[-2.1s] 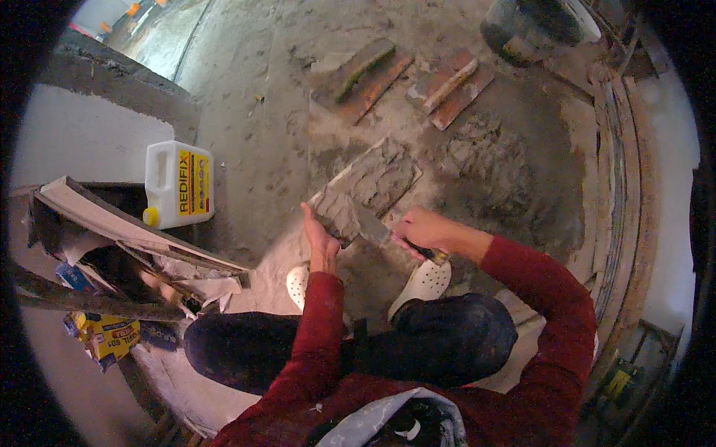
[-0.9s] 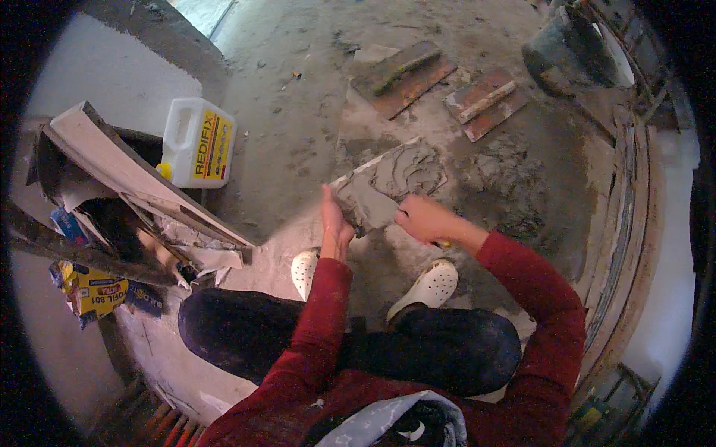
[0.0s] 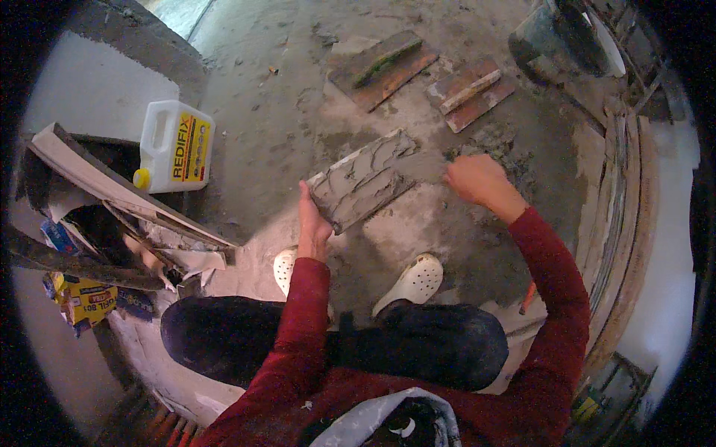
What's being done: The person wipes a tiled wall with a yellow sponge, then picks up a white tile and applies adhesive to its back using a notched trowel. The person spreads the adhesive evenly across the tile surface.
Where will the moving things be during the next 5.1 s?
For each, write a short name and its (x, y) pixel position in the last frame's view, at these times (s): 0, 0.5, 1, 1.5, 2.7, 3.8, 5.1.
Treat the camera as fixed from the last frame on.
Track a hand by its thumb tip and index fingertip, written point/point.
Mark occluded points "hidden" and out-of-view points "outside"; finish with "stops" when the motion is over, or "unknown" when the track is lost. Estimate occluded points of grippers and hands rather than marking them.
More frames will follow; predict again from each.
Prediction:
mortar-coated rectangular tile: (362, 180) (359, 180) (359, 182) (364, 181) (363, 180) (396, 163) (392, 166)
pointed trowel with black and yellow handle: (441, 171) (454, 172) (447, 169) (448, 179) (375, 262) (398, 195) (468, 253)
left hand: (301, 182)/(326, 174) (299, 182)/(325, 176) (297, 183)/(323, 176) (301, 183)/(328, 176) (303, 181)/(332, 172) (347, 143)/(381, 135) (339, 159)/(368, 156)
right hand: (458, 184)/(458, 181) (464, 191)/(468, 190) (462, 184)/(462, 181) (455, 186)/(457, 190) (391, 262)/(397, 271) (381, 212)/(391, 202) (465, 269)/(467, 266)

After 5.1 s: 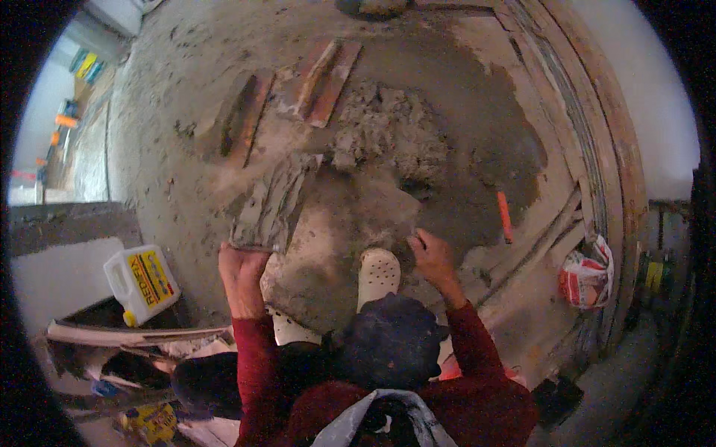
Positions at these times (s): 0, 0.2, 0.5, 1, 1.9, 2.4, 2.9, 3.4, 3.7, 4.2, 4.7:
mortar-coated rectangular tile: (274, 202) (280, 212) (281, 217) (286, 217) (293, 217) (290, 219) stops
pointed trowel with black and yellow handle: (408, 225) (449, 224) (431, 200) (406, 211) (314, 243) (331, 230) (330, 250) (310, 237) (320, 233) (334, 207) (361, 199)
left hand: (228, 227)/(250, 209) (229, 250)/(252, 229) (234, 255)/(254, 236) (244, 259)/(261, 241) (245, 258)/(268, 233) (243, 258)/(269, 232) (242, 260)/(270, 231) (239, 261)/(269, 231) (238, 261)/(269, 231) (239, 262)/(270, 233) (234, 263)/(265, 236)
right hand: (413, 242)/(416, 237) (444, 239)/(453, 231) (437, 213)/(440, 209) (410, 227)/(415, 227) (336, 261)/(325, 249) (337, 232)/(343, 239) (335, 247)/(349, 243) (318, 236)/(329, 231) (334, 233)/(341, 221) (346, 216)/(353, 210) (375, 209)/(381, 200)

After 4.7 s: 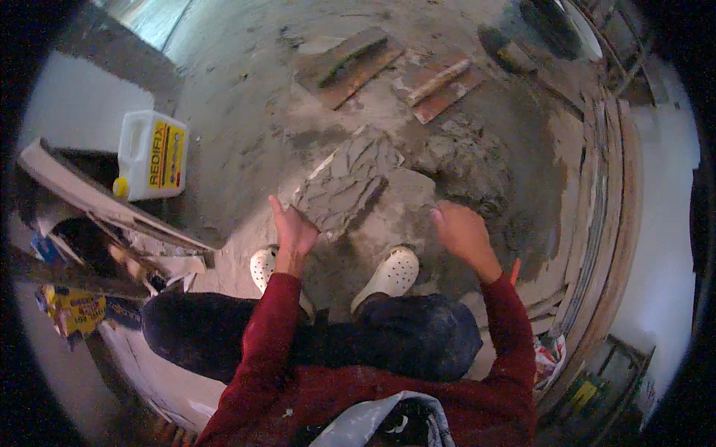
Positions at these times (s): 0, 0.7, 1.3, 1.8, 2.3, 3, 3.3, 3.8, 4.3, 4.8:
mortar-coated rectangular tile: (347, 182) (347, 180) (349, 180) (354, 171) (351, 160) (345, 169) (338, 170) stops
pointed trowel with black and yellow handle: (427, 202) (465, 219) (421, 212) (374, 191) (385, 211) (406, 156) (415, 156) (393, 160) (386, 165) (374, 189)
left hand: (272, 194)/(313, 185) (265, 192)/(306, 186) (277, 190)/(313, 182) (289, 171)/(321, 161) (279, 169)/(309, 155) (275, 170)/(305, 163) (273, 170)/(303, 166) stops
right hand: (436, 218)/(442, 212) (463, 236)/(467, 227) (414, 229)/(416, 220) (360, 215)/(366, 201) (372, 237)/(374, 224) (429, 169)/(421, 156) (433, 166)/(428, 156) (405, 163)/(403, 156) (398, 165)/(400, 163) (388, 189)/(396, 196)

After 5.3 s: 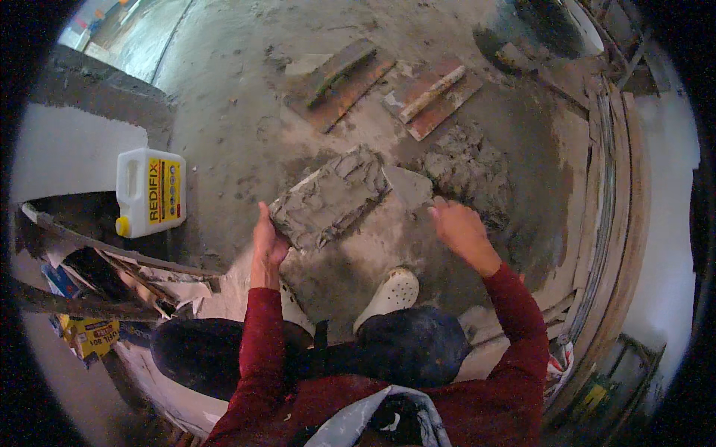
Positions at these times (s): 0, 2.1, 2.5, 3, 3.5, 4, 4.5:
pointed trowel with black and yellow handle: (425, 200) (407, 208) (443, 247) (438, 213) (457, 241) (394, 202) (422, 198)
right hand: (430, 213)/(440, 218) (398, 232)/(407, 217) (437, 266)/(442, 260) (439, 228)/(442, 231) (452, 259)/(453, 250) (394, 226)/(398, 213) (421, 212)/(424, 211)

